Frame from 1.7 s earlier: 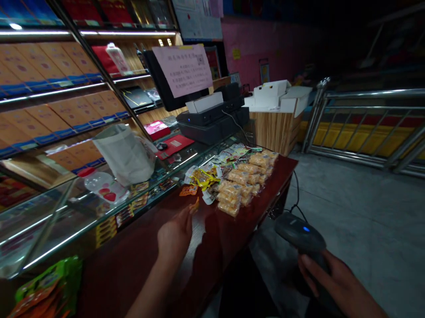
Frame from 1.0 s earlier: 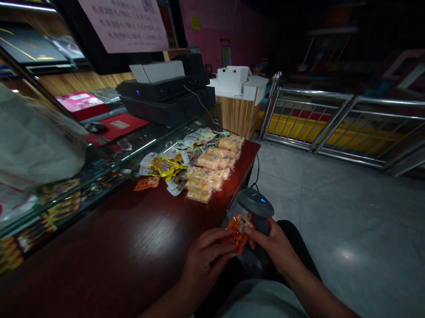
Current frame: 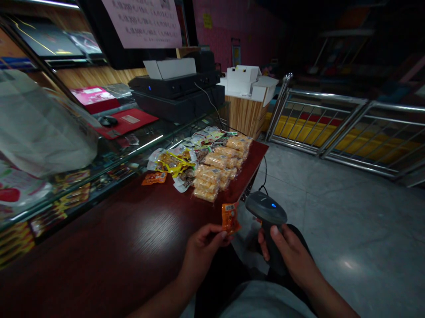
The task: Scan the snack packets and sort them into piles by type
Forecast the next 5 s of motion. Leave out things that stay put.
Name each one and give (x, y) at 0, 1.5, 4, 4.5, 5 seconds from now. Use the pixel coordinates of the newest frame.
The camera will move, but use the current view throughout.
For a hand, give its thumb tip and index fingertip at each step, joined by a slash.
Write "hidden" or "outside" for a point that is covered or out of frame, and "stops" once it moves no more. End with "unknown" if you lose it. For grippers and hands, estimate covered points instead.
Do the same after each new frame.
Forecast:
gray handheld barcode scanner: (267, 210) (266, 223) hidden hidden (261, 209)
small orange snack packet: (230, 217) (225, 212) outside outside hidden
small orange snack packet: (155, 178) (155, 178) (155, 178) (156, 184) (196, 209)
left hand: (230, 233)/(227, 234) (222, 227)/(223, 228) outside (166, 185)/(154, 179) (195, 210)/(201, 201)
right hand: (268, 225)/(260, 238) (272, 240)/(268, 261) unknown

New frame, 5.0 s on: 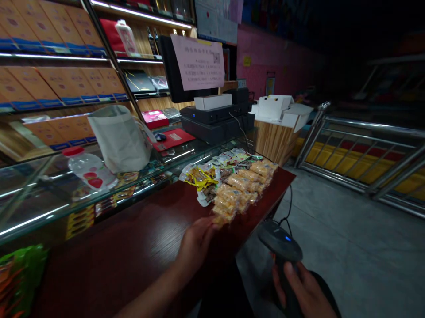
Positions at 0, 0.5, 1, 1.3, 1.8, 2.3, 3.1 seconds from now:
gray handheld barcode scanner: (280, 242) (279, 237) (271, 242) (273, 239) (270, 243) (288, 244) (277, 254)
small orange snack packet: (216, 223) (251, 254) (242, 253) (241, 258) (236, 252) (248, 257) (235, 231)
left hand: (214, 225)/(221, 217) (244, 281)/(249, 263) (243, 262)/(245, 254) (241, 260)/(244, 255) (239, 256)/(241, 247) (248, 274)/(246, 270) (237, 249)/(235, 256)
right hand: (279, 259)/(273, 271) (258, 256)/(265, 257) (253, 259)/(259, 268) (256, 257)/(262, 257) (251, 260)/(259, 261) (260, 258)/(266, 253) (274, 274)/(270, 293)

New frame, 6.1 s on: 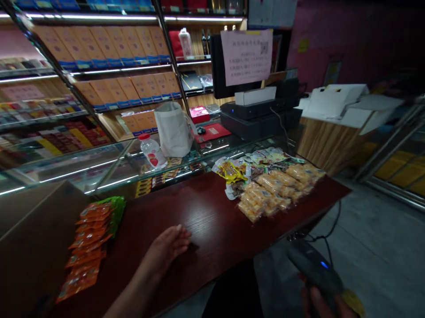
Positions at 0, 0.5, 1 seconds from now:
yellow-edged clear snack pouch: (229, 170) (226, 167) (225, 187)
left hand: (184, 229)/(183, 232) (232, 168)/(227, 174) (226, 206)/(225, 208)

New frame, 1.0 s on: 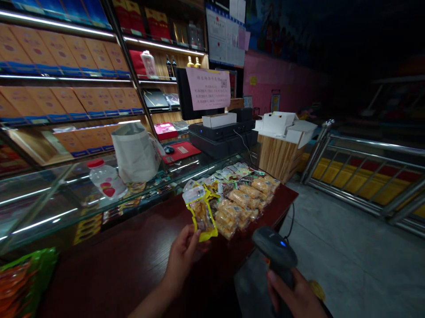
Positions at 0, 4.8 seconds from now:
gray handheld barcode scanner: (275, 247) (250, 251)
right hand: (265, 266)/(268, 281) (237, 278)/(246, 270)

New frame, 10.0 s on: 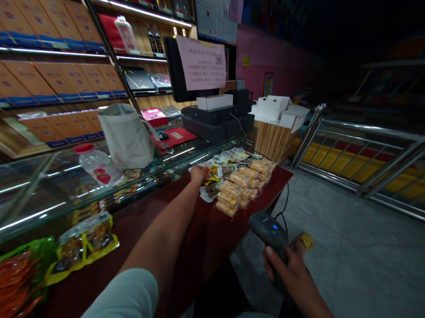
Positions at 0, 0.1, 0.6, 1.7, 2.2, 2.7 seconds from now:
gray handheld barcode scanner: (268, 230) (268, 230) (270, 229) (284, 204) (288, 225) (281, 225)
yellow-edged clear snack pouch: (207, 171) (206, 171) (202, 167) (255, 234) (243, 216) (244, 216)
left hand: (207, 165)/(204, 166) (208, 165)/(206, 167) (190, 167)/(190, 167) (253, 256)/(250, 257) (241, 236)/(243, 238) (240, 236)/(242, 237)
right hand: (266, 246)/(266, 259) (265, 247)/(266, 262) (267, 243)/(270, 262) (264, 214)/(269, 212) (283, 238)/(278, 250) (278, 239)/(276, 257)

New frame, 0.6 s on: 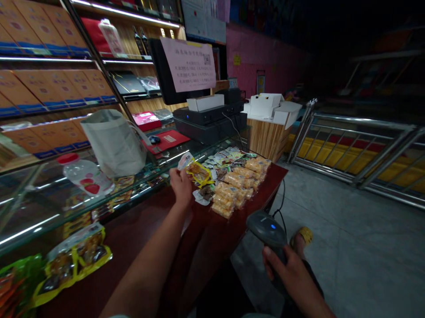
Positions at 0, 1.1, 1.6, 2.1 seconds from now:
gray handheld barcode scanner: (266, 230) (278, 203) (283, 225) (277, 225)
yellow-edged clear snack pouch: (195, 170) (251, 238) (238, 219) (239, 220)
left hand: (183, 171)/(183, 171) (249, 258)/(248, 259) (238, 239)/(240, 240) (236, 239)/(239, 239)
right hand: (263, 245)/(267, 263) (259, 214)/(265, 212) (278, 239)/(274, 251) (274, 240)/(273, 258)

